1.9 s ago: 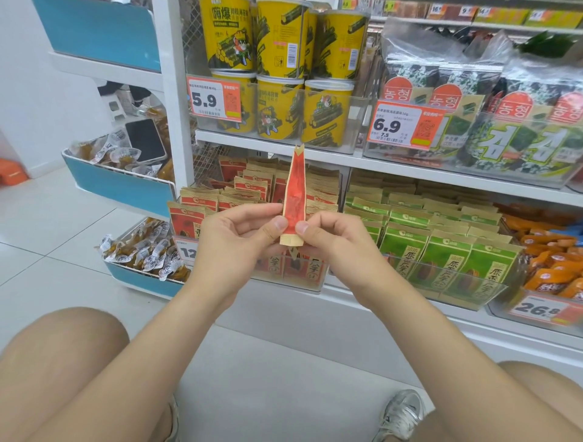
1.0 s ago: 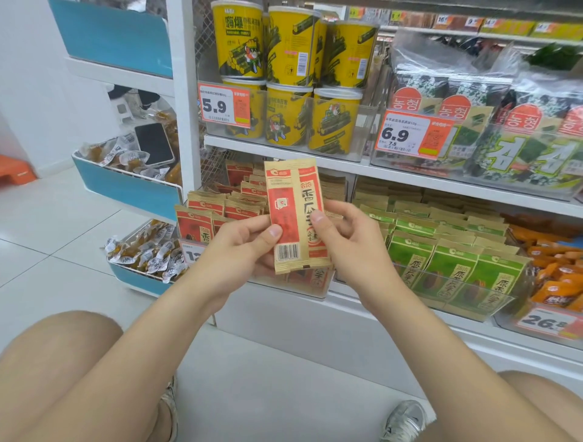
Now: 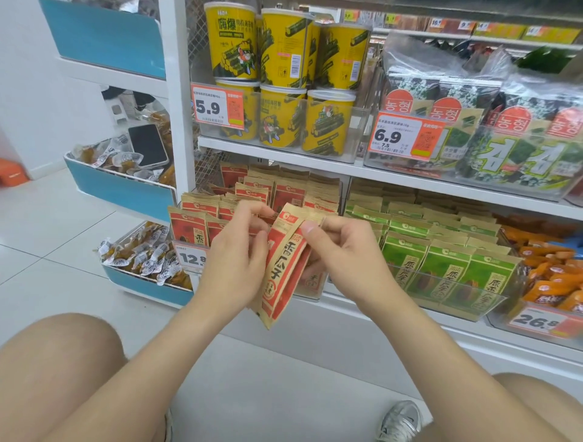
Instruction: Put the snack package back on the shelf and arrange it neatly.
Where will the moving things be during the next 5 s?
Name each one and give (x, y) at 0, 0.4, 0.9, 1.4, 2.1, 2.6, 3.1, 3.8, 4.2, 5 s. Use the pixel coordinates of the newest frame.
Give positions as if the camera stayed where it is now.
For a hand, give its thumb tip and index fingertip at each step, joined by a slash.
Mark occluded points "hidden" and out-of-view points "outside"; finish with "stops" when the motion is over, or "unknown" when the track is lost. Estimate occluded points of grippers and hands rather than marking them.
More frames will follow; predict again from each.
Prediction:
red and tan sunflower seed packet: (286, 262) (288, 271) (289, 276) (289, 234) (297, 236) (294, 259) (292, 267) (297, 269) (301, 275) (269, 243)
left hand: (267, 225)/(272, 216) (289, 237)/(289, 239) (282, 236)/(289, 246) (284, 238)/(266, 223) (268, 222)/(284, 227) (281, 235)/(299, 247) (280, 225)/(295, 233) (280, 235)/(297, 232) (278, 234)/(288, 241) (236, 208)/(249, 217)
right hand: (308, 228)/(299, 239) (297, 238)/(307, 264) (297, 234)/(310, 264) (322, 217)/(314, 223) (284, 236)/(292, 215) (295, 235)/(305, 242) (299, 224)/(300, 235) (291, 230)/(287, 228) (294, 230)/(294, 242) (270, 264)/(285, 236)

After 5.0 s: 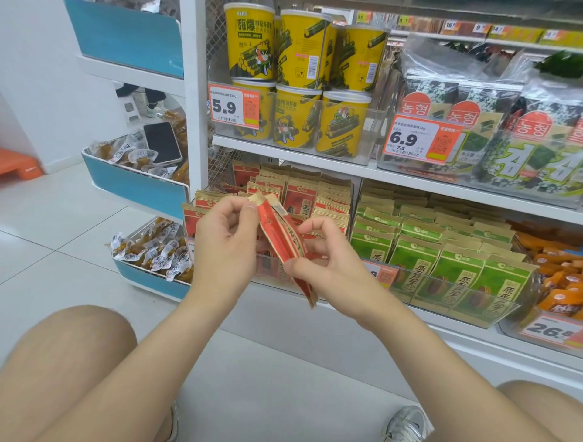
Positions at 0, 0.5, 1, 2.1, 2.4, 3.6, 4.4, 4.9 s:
red and tan sunflower seed packet: (283, 242) (298, 206) (302, 214) (304, 237) (303, 216) (290, 206) (286, 219) (286, 219)
red and tan sunflower seed packet: (301, 198) (301, 198) (301, 198) (301, 198) (301, 198) (301, 198) (291, 195) (284, 202)
left hand: (251, 206)/(264, 215) (299, 238)/(303, 251) (293, 241)/(300, 244) (265, 210)/(280, 232) (258, 189)/(277, 214) (282, 209)/(284, 211) (275, 204)/(286, 208) (270, 204)/(278, 205)
right hand: (284, 263)/(298, 236) (311, 219)/(312, 248) (313, 220)/(305, 246) (344, 191)/(323, 217) (332, 186)/(325, 194) (304, 201)/(304, 212) (307, 197)/(302, 194) (297, 199)/(291, 201)

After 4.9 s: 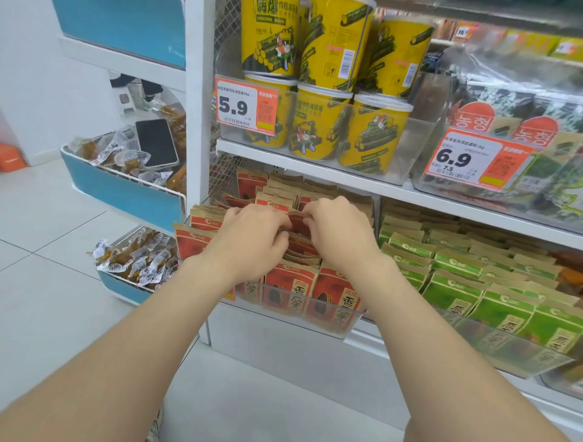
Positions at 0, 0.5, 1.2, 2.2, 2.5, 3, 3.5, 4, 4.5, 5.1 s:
red and tan sunflower seed packet: (301, 223) (349, 211) (356, 265) (338, 277) (323, 249) (359, 225) (352, 221) (352, 218) (347, 227) (351, 228)
left hand: (284, 226)/(292, 226) (333, 194)/(337, 191) (357, 219)/(357, 228) (343, 228)/(358, 246) (311, 198)/(324, 208) (351, 233)/(350, 194) (347, 262)/(349, 192) (338, 253)/(342, 190) (335, 234)/(330, 215) (325, 227)/(330, 210)
right hand: (315, 219)/(307, 221) (379, 184)/(391, 178) (378, 224)/(367, 229) (348, 245)/(354, 246) (329, 259)/(341, 266) (366, 229)/(371, 242) (346, 253)/(356, 245) (353, 250)/(356, 259) (313, 283)/(352, 258) (353, 238)/(358, 217)

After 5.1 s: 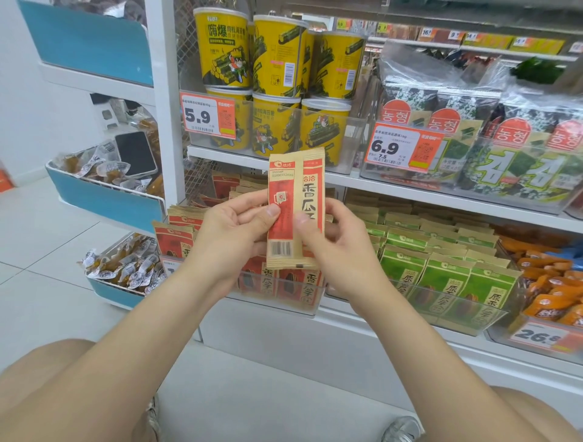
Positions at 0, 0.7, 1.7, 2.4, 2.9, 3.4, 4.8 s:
red and tan sunflower seed packet: (295, 210) (296, 244) (287, 247) (301, 206) (294, 200) (299, 200) (293, 234)
left hand: (274, 211)/(280, 197) (282, 213)/(293, 197) (291, 208)/(298, 207) (294, 223)/(298, 196) (291, 231)/(288, 190) (285, 241)/(290, 185) (270, 207)/(297, 228)
right hand: (296, 217)/(303, 202) (303, 211)/(296, 202) (294, 222)/(300, 224) (309, 209)/(313, 220) (295, 222)/(310, 240) (302, 221)/(296, 245) (293, 246)/(300, 221)

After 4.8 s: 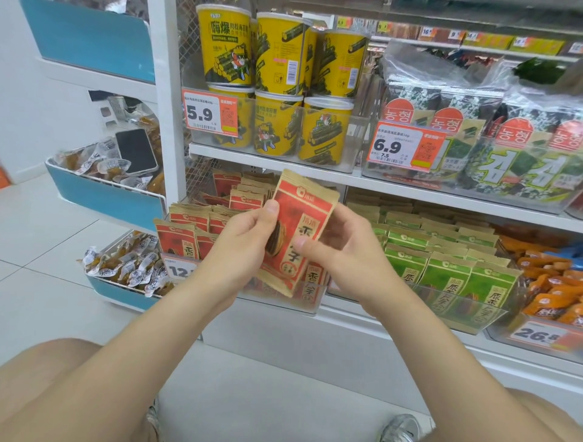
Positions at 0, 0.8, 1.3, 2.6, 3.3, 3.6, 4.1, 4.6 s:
red and tan sunflower seed packet: (296, 232) (286, 253) (306, 240) (284, 209) (285, 207) (291, 220) (272, 233) (296, 259)
left hand: (273, 205)/(299, 226) (278, 203)/(295, 221) (289, 207)/(299, 240) (253, 194)/(269, 195) (257, 197)/(280, 211) (266, 213)/(285, 227) (268, 215)/(273, 200) (266, 199)/(295, 221)
right hand: (295, 244)/(303, 220) (309, 221)/(296, 240) (340, 205)/(325, 226) (299, 228)/(293, 243) (305, 222)/(305, 236) (314, 219)/(314, 217) (292, 227)/(289, 228) (311, 221)/(316, 218)

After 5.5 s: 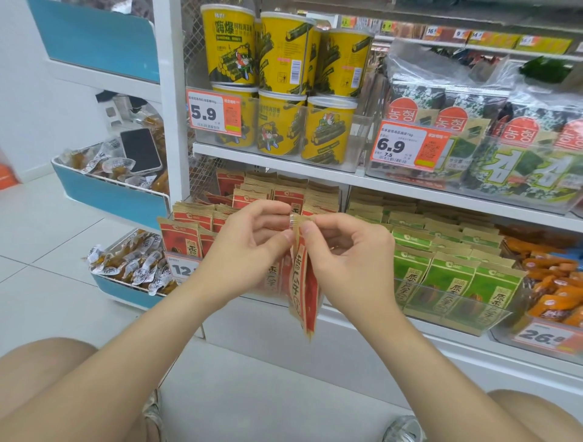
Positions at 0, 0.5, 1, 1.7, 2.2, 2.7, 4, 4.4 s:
red and tan sunflower seed packet: (303, 275) (293, 258) (288, 243) (299, 188) (276, 211) (278, 230) stops
red and tan sunflower seed packet: hidden (279, 200) (279, 200) (279, 200) (279, 200) (267, 186) (258, 194) (262, 160)
left hand: (291, 232)/(290, 207) (313, 256)/(314, 210) (282, 206)/(294, 206) (258, 216)/(266, 209) (262, 224)/(269, 220) (268, 217)/(268, 213) (256, 218)/(269, 217) (251, 204)/(264, 201)
right hand: (308, 226)/(303, 226) (323, 214)/(322, 216) (304, 198)/(312, 198) (309, 184)/(312, 171) (286, 200)/(281, 210) (291, 212)/(277, 215) (290, 201)/(276, 198) (315, 168)/(310, 156)

